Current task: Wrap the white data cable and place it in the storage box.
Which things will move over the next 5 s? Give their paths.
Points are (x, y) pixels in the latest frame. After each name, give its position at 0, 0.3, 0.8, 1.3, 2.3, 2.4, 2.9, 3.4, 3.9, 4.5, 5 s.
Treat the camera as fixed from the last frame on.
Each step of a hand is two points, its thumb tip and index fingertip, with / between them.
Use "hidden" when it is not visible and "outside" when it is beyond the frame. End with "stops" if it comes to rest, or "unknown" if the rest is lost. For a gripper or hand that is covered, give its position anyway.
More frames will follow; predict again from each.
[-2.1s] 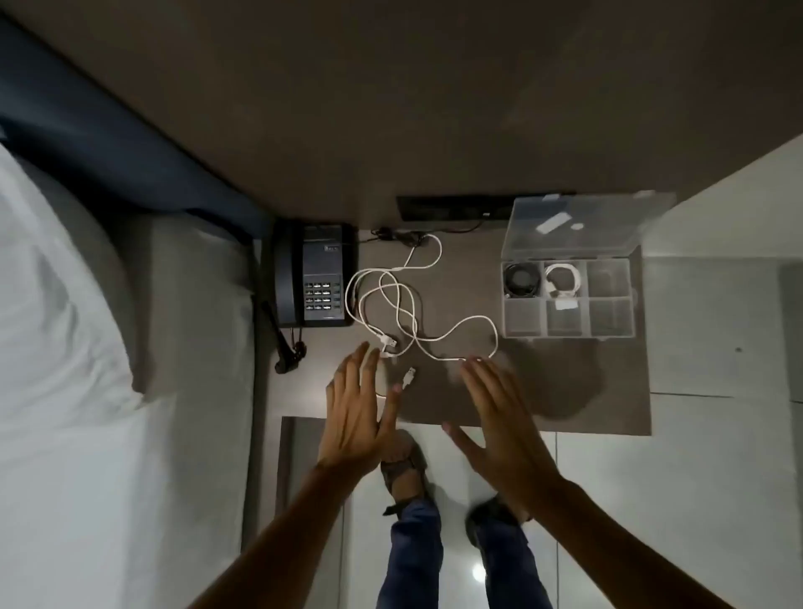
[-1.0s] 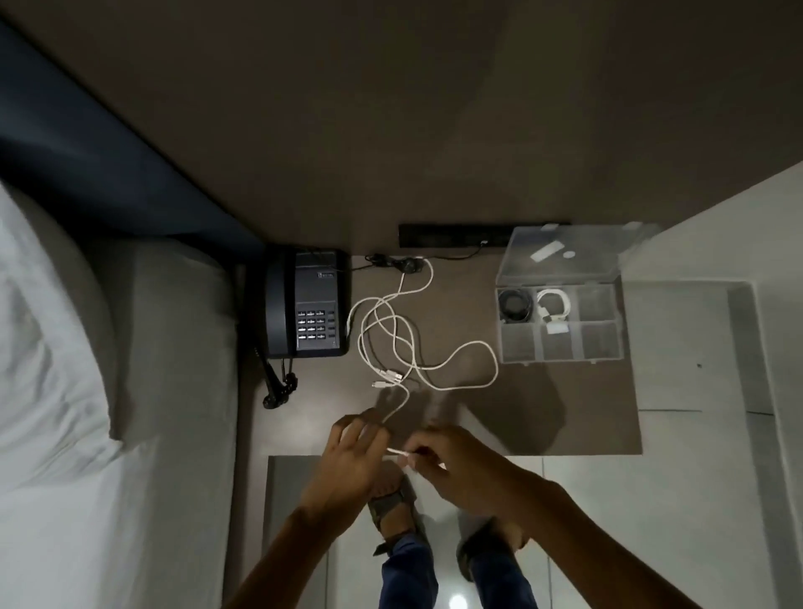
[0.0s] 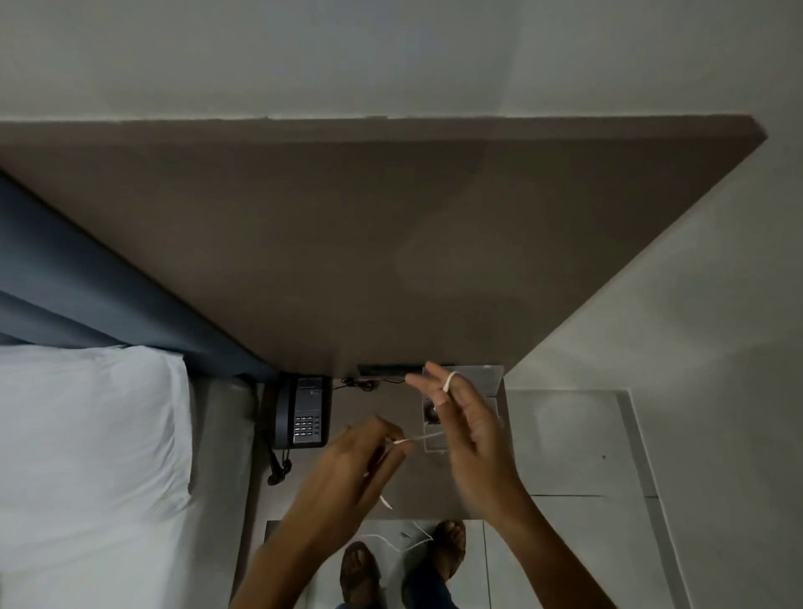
white data cable: (427, 433) (427, 417) (460, 364) (407, 432) (437, 414) (423, 419) (403, 434) (460, 374) (393, 452) (432, 393) (401, 434)
left hand: (409, 449)/(404, 452) (419, 406)/(406, 408) (426, 397)/(434, 426) (412, 427)/(402, 425) (404, 502)/(401, 502) (387, 480)/(393, 480) (375, 397)/(395, 402) (424, 521)/(395, 534) (373, 432)/(369, 458) (403, 461)/(410, 489) (361, 463)/(385, 458)
right hand: (436, 397)/(417, 375) (435, 407)/(412, 433) (488, 322)/(458, 303) (423, 398)/(398, 389) (441, 392)/(412, 361) (420, 416)/(397, 405) (420, 428)/(414, 479) (486, 353)/(457, 318) (397, 422)/(357, 448) (456, 374)/(418, 362) (392, 428)/(369, 411)

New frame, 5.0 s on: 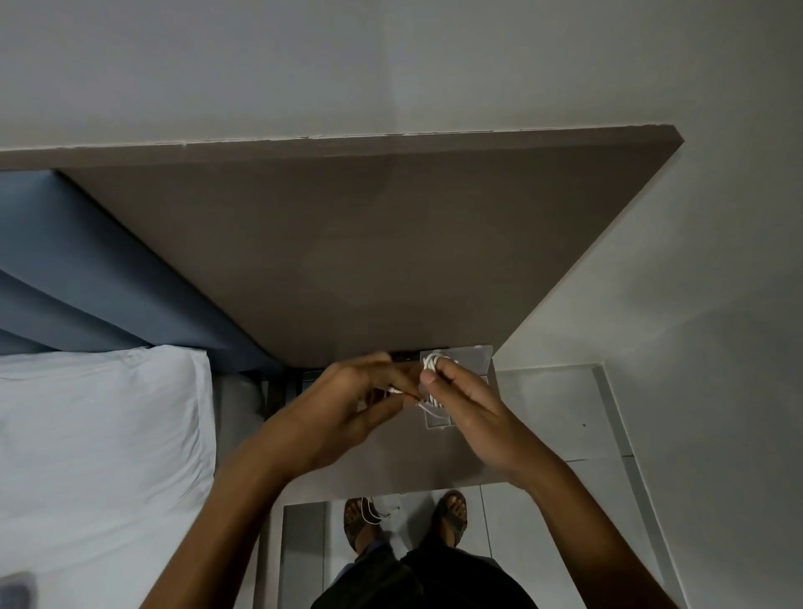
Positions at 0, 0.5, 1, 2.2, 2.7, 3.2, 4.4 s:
white data cable: (430, 383) (427, 404) (422, 401) (425, 390) (439, 384) (495, 399) (480, 385)
left hand: (406, 401)/(424, 397) (401, 377)/(404, 362) (406, 373)/(430, 362) (403, 387)/(416, 380) (428, 378)/(440, 388) (462, 404)/(468, 416) (475, 379)/(469, 387)
right hand: (428, 372)/(409, 361) (421, 376)/(397, 401) (429, 375)/(425, 400) (428, 357)/(427, 398) (445, 350)/(444, 391) (490, 374)/(483, 394) (485, 378)/(484, 378)

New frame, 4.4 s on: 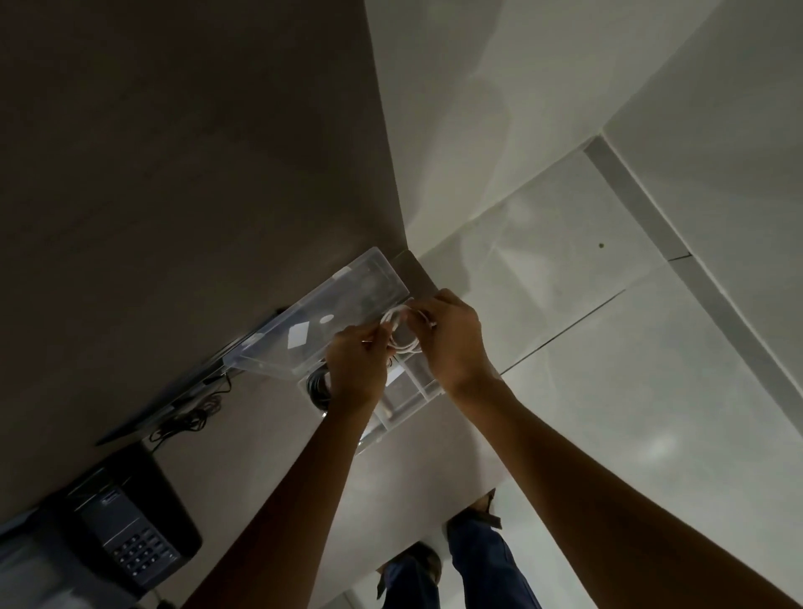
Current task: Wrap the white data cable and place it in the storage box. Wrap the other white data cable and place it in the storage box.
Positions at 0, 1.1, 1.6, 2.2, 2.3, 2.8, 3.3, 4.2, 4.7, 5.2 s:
left hand: (388, 322)/(386, 340) (386, 333)/(384, 338) (384, 331)/(380, 335) (390, 336)/(389, 341) (391, 335)/(388, 339) (382, 338)/(380, 348) (394, 340)/(384, 355) outside/(383, 604) unknown
right hand: (406, 311)/(405, 309) (427, 344)/(429, 330) (424, 328)/(442, 310) (408, 335)/(429, 322) (406, 335)/(427, 322) (434, 336)/(435, 332) (415, 357)/(433, 335) (428, 605)/(415, 569) unknown

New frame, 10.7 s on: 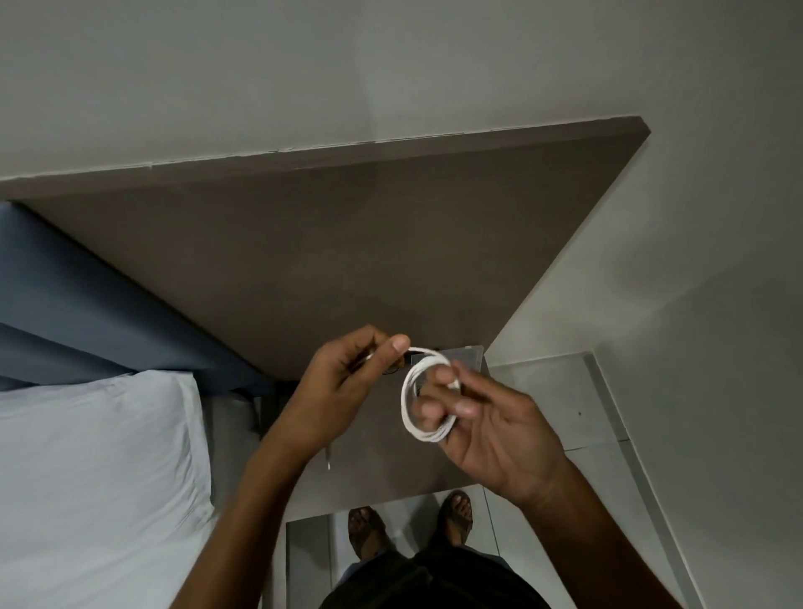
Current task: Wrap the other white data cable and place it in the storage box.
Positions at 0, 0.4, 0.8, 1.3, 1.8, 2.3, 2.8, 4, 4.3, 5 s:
white data cable: (429, 397) (444, 352) (420, 380) (419, 398) (411, 413) (411, 407) (414, 410) (469, 431) (470, 417) (476, 411)
left hand: (398, 342)/(397, 371) (423, 401)/(435, 413) (411, 377)/(408, 368) (404, 383)/(396, 356) (405, 382)/(420, 365) (398, 371)/(408, 362) (397, 375)/(390, 366) (469, 419)/(468, 426) (472, 404)/(470, 412) (473, 401)/(470, 396)
right hand: (437, 367)/(416, 381) (456, 328)/(417, 320) (422, 353)/(400, 364) (414, 366)/(392, 396) (414, 374)/(411, 412) (399, 378)/(396, 407) (413, 384)/(408, 384) (478, 416)/(473, 419) (476, 403)/(474, 404) (486, 410)/(487, 403)

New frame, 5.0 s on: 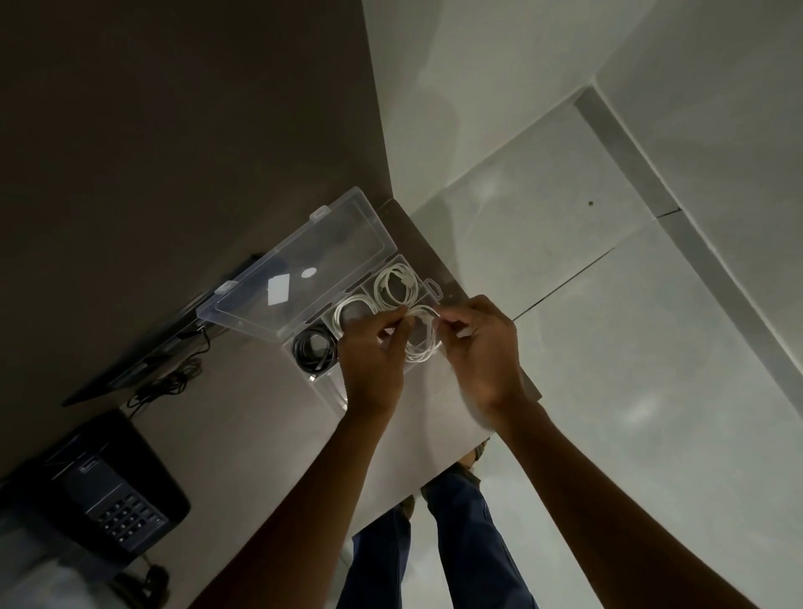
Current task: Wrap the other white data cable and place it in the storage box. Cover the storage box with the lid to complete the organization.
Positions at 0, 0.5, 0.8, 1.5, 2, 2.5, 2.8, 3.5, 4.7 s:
clear plastic storage box lid: (304, 269) (304, 269) (304, 269) (304, 269) (304, 269) (304, 269) (304, 269) (303, 271) (352, 338)
left hand: (406, 319)/(397, 307) (418, 312)/(410, 311) (412, 320)/(407, 310) (410, 338)/(406, 335) (403, 335)/(396, 332) (405, 343)/(400, 337) (406, 337)/(401, 335) (305, 311)/(260, 287) (365, 402)/(350, 352)
right hand: (439, 323)/(436, 307) (419, 357)/(423, 343) (429, 350)/(426, 349) (443, 342)/(454, 325) (440, 325)/(447, 326) (433, 316)/(449, 326) (429, 312)/(444, 322) (432, 320)/(445, 322) (430, 356)/(408, 331)

